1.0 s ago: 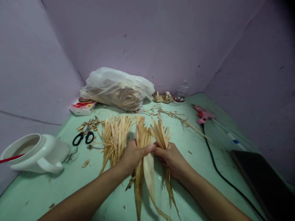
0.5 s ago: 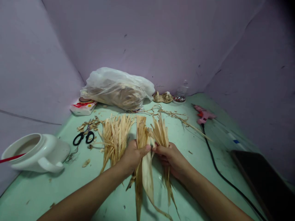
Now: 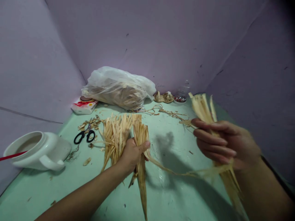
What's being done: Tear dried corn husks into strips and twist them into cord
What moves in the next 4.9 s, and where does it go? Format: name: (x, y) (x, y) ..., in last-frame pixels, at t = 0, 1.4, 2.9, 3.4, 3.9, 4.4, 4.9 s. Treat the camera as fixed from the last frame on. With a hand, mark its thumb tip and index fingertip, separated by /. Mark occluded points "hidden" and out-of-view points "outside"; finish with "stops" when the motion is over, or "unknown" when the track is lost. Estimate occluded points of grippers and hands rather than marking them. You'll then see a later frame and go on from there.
bunch of thin corn husk strips: (216, 138) (174, 142) (166, 147) (166, 149) (207, 134) (191, 140) (167, 148)
right hand: (208, 126)/(209, 129) (169, 139)/(167, 141) (151, 151)/(157, 152) (156, 153)/(160, 153) (204, 128)/(207, 130) (177, 138)/(176, 137) (151, 151)/(157, 152)

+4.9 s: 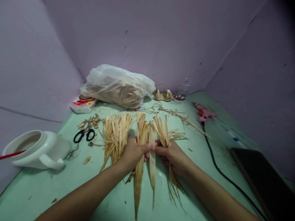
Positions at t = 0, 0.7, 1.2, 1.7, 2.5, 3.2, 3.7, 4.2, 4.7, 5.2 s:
bunch of thin corn husk strips: (166, 145) (167, 146) (180, 136) (201, 128) (167, 146) (166, 146) (176, 137) (184, 135) (171, 151) (180, 139)
left hand: (155, 144)/(149, 148) (157, 148)/(150, 153) (156, 145)/(149, 149) (154, 142)/(150, 147) (156, 148)/(152, 149) (154, 148)/(150, 154) (147, 145)/(150, 145) (148, 141)/(145, 146) (150, 144)/(144, 146) (154, 146)/(148, 146)
right hand: (150, 148)/(157, 149) (153, 152)/(161, 151) (180, 139)/(178, 139) (192, 129)/(190, 128) (152, 148)/(158, 153) (153, 149)/(159, 153) (170, 133)/(171, 135) (172, 131)/(177, 136) (166, 156)/(168, 163) (168, 139)/(172, 145)

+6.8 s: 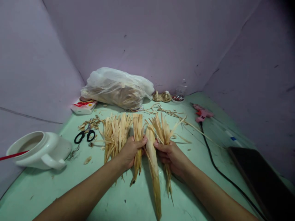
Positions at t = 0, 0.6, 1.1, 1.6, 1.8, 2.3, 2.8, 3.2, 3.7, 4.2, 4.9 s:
left hand: (151, 138)/(149, 137) (151, 139)/(152, 140) (151, 139)/(155, 141) (150, 141)/(147, 137) (152, 145)/(144, 138) (148, 143)/(140, 135) (152, 146)/(148, 138) (153, 146)/(149, 137) (155, 147)/(152, 138) (151, 141)/(149, 135) (151, 141)/(148, 136)
right hand: (152, 143)/(158, 145) (150, 146)/(153, 145) (151, 145)/(151, 143) (161, 134)/(161, 140) (154, 141)/(163, 146) (152, 148)/(159, 147) (152, 146)/(156, 145) (152, 146)/(160, 147) (152, 151)/(153, 148) (160, 139)/(159, 145) (148, 148)/(155, 149)

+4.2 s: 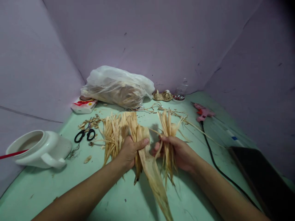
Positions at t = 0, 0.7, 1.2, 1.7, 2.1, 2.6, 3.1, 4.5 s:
bunch of thin corn husk strips: (168, 141) (165, 147) (164, 146) (173, 141) (170, 143) (165, 147) stops
left hand: (151, 141)/(149, 134) (152, 140)/(148, 135) (155, 146)/(150, 137) (151, 140)/(145, 135) (152, 140)/(148, 135) (156, 145)/(152, 139) (152, 141)/(149, 140) (154, 141)/(153, 141)
right hand: (160, 138)/(160, 144) (148, 147)/(156, 149) (151, 147)/(161, 151) (166, 135)/(165, 138) (156, 142)/(165, 148) (150, 146)/(157, 148) (151, 144)/(156, 150) (148, 146)/(156, 148)

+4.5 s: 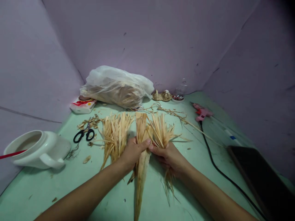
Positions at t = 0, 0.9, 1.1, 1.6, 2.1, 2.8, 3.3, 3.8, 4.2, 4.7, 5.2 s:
bunch of wide dried corn husks: (142, 147) (140, 145) (139, 145) (135, 145) (139, 146) (139, 144) (142, 144) (144, 148) (141, 151) (142, 152) (145, 153)
bunch of thin corn husk strips: (165, 147) (163, 143) (164, 143) (184, 132) (208, 125) (168, 145) (164, 147) (164, 147) (166, 150) stops
left hand: (154, 141)/(152, 141) (153, 141)/(150, 141) (152, 139)/(149, 139) (146, 134)/(141, 138) (153, 140)/(145, 145) (149, 137)/(146, 142) (153, 139)/(151, 141) (159, 147)/(156, 140) (154, 146)/(151, 143) (152, 151)/(152, 147) (158, 152)/(155, 147)
right hand: (147, 145)/(155, 148) (153, 141)/(153, 148) (155, 139)/(155, 147) (177, 131)/(180, 133) (206, 121)/(206, 122) (155, 142)/(154, 141) (147, 148)/(154, 148) (149, 148)/(157, 147) (152, 151)/(157, 147) (151, 153)/(157, 150) (153, 152)/(158, 151)

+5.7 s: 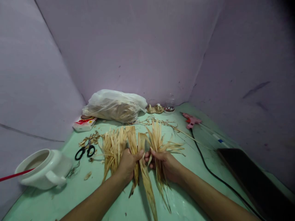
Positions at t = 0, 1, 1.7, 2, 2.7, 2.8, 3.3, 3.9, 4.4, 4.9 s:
bunch of wide dried corn husks: (136, 157) (133, 154) (137, 156) (136, 155) (139, 157) (139, 157) (132, 155) (99, 137) (74, 131) (82, 133)
bunch of thin corn husk strips: (158, 154) (186, 125) (157, 154) (157, 153) (157, 155) (156, 154) (160, 151) (157, 150) (121, 148) hidden
left hand: (147, 151)/(144, 151) (142, 146)/(141, 151) (147, 149)/(146, 154) (146, 149)/(146, 149) (149, 154)/(147, 152) (149, 154)/(147, 153) (141, 149)/(137, 156) (103, 132)/(100, 131) (78, 122)/(78, 125) (93, 126)/(92, 126)
right hand: (149, 150)/(148, 158) (178, 123)/(182, 127) (145, 152)/(150, 155) (147, 151)/(152, 155) (147, 155)/(156, 158) (148, 155)/(158, 159) (153, 147)/(158, 154) (148, 146)/(156, 152) (114, 142)/(114, 144) unknown

